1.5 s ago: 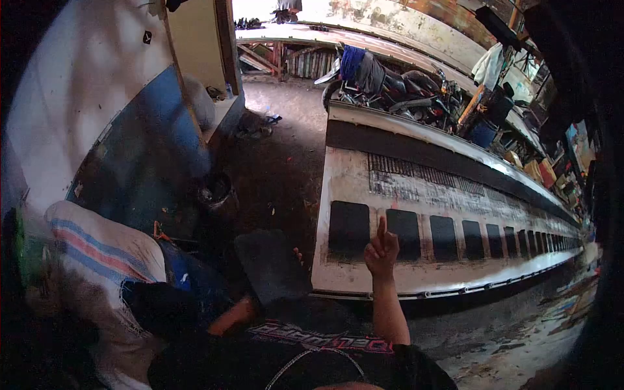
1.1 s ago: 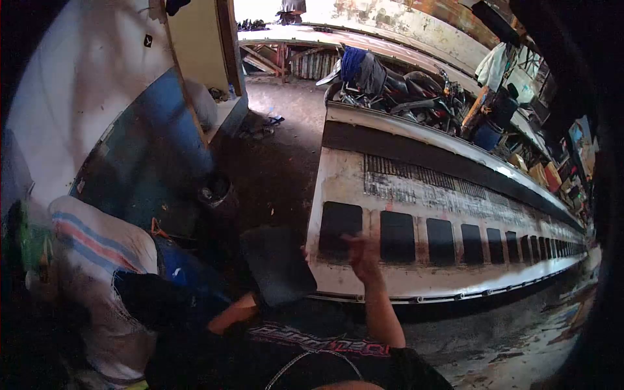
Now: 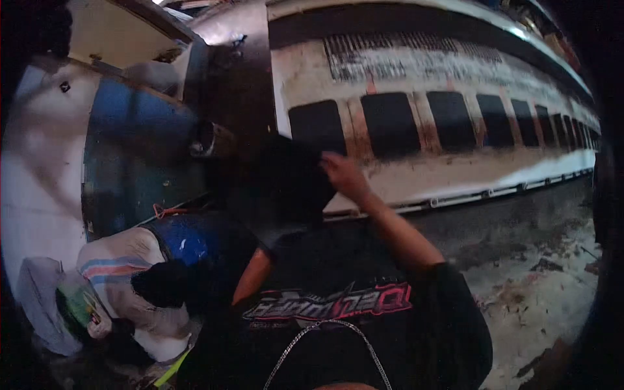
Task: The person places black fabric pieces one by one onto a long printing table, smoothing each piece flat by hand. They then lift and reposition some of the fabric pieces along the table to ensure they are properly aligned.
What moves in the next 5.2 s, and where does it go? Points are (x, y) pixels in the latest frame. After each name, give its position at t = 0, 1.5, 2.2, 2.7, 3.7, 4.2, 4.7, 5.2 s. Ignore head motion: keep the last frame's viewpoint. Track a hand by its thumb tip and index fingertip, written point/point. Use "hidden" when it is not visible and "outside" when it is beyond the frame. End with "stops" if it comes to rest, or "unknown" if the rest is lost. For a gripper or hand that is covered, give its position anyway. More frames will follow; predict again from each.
stack of black fabric pieces: hidden (259, 208) (351, 172) hidden hidden hidden hidden hidden
black fabric piece: hidden (362, 129) (369, 117) stops
black fabric piece: hidden hidden (367, 153) (431, 120) (429, 114) stops
black fabric piece: hidden hidden hidden hidden (406, 155) (476, 122) (478, 119) (477, 115)
right hand: (323, 165)/(323, 160) (386, 129)/(398, 124) (408, 153)/(407, 152) (457, 124)/(457, 125) (443, 160)/(443, 161) (498, 122)/(497, 122) (498, 128)/(499, 124) (503, 129)/(506, 124)

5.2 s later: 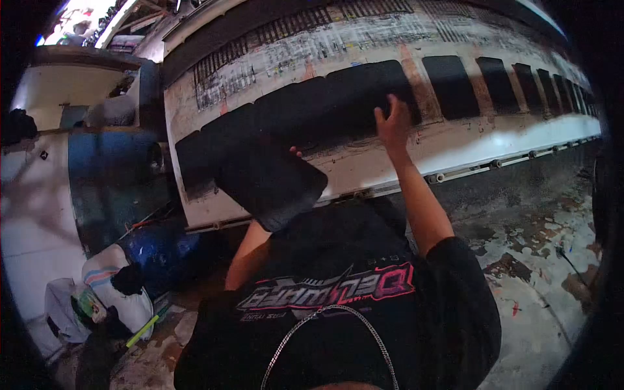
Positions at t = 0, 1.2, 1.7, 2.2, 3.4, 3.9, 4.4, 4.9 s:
stack of black fabric pieces: hidden (398, 148) (380, 168) (383, 166) (489, 130) (474, 147) (477, 142) (503, 134)
right hand: (374, 110)/(385, 101) (455, 88)/(455, 88) (453, 93)/(455, 92) (454, 91)/(457, 89) (516, 90)/(514, 89) (500, 90)/(501, 88) (502, 90)/(505, 87) (516, 120)/(516, 122)

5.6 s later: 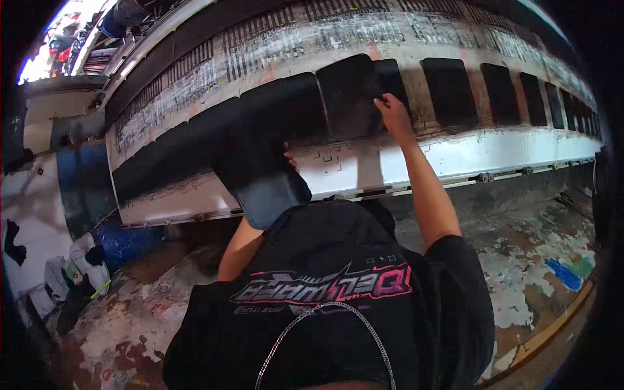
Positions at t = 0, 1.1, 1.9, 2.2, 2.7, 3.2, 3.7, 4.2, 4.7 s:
stack of black fabric pieces: (261, 185) (255, 192) (332, 167) (362, 166) (367, 168) (366, 167) hidden hidden hidden
black fabric piece: hidden hidden hidden hidden hidden hidden (430, 131) (484, 92) (480, 93)
left hand: (272, 154)/(288, 146) (257, 170)/(270, 159) (342, 135)/(356, 128) (372, 139)/(380, 129) (384, 141)/(386, 129) (372, 132)/(389, 125) unknown
right hand: (374, 100)/(380, 97) (372, 98)/(380, 94) (445, 98)/(445, 100) (451, 97)/(452, 97) (450, 98)/(451, 97) (446, 105)/(451, 100) (476, 122)/(474, 122) (507, 101)/(506, 100) (503, 104)/(502, 101)

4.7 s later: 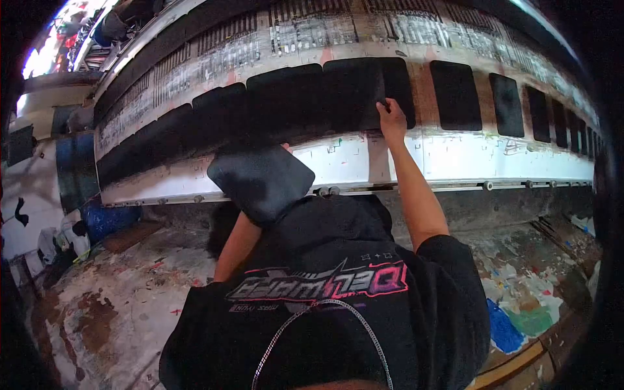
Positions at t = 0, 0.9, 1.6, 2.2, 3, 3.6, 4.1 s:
stack of black fabric pieces: hidden hidden hidden hidden (475, 163) (483, 174) (474, 175)
black fabric piece: hidden (330, 154) (433, 94) stops
right hand: (378, 103)/(384, 100) (382, 133)/(388, 139) (459, 102)/(459, 100) (458, 103)/(464, 99) (518, 118)/(512, 119) (509, 111)/(509, 108) (512, 110)/(515, 108)

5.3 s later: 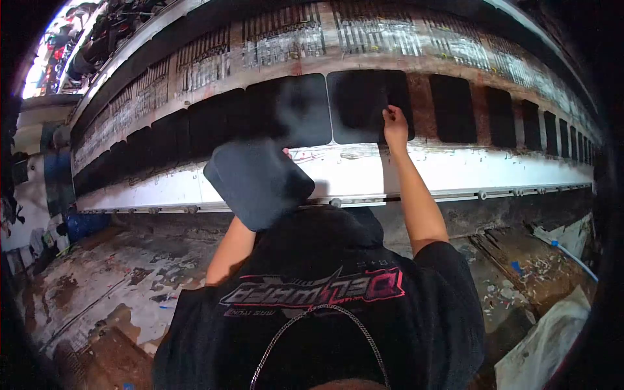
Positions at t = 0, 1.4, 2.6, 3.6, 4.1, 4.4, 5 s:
stack of black fabric pieces: (258, 182) (321, 166) (370, 182) (446, 167) (455, 175) (463, 175) (482, 175)
black fabric piece: hidden (378, 124) (429, 107) (430, 100) stops
left hand: (292, 171)/(292, 154) (333, 147)/(350, 137) (386, 165)/(392, 151) (453, 144)/(459, 139) (455, 151)/(463, 143) unknown
right hand: (385, 109)/(389, 106) (418, 127)/(416, 127) (448, 114)/(454, 111) (509, 126)/(505, 125) (499, 122)/(500, 120) (499, 121)/(500, 118) (505, 132)/(514, 127)

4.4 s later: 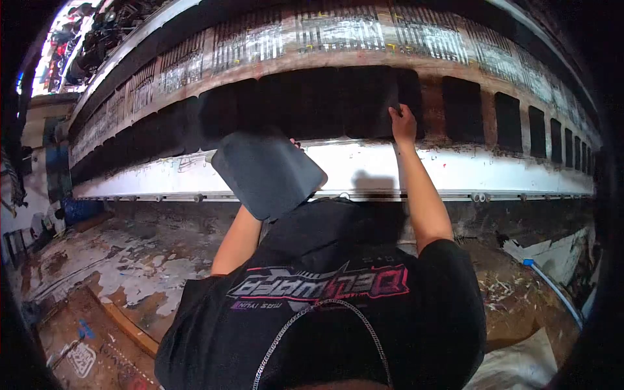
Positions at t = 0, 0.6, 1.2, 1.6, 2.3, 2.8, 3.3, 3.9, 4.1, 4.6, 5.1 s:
stack of black fabric pieces: (269, 175) (275, 175) (280, 181) (302, 171) (384, 175) (387, 180) (396, 174) (467, 179) (475, 180) (477, 184) (457, 189)
black fabric piece: hidden hidden hidden (311, 165) (445, 109) (442, 109) (452, 107) stops
black fabric piece: hidden hidden hidden hidden hidden hidden (397, 167) (496, 119) stops
right hand: (389, 107)/(398, 103) (387, 119)/(405, 111) (395, 126)/(403, 122) (350, 151)/(357, 157) (463, 114)/(464, 113) (459, 115)/(463, 112) (438, 148)/(436, 146) (512, 125)/(510, 125) (511, 125)/(511, 124) (509, 127)/(509, 124) (481, 163)/(474, 163)

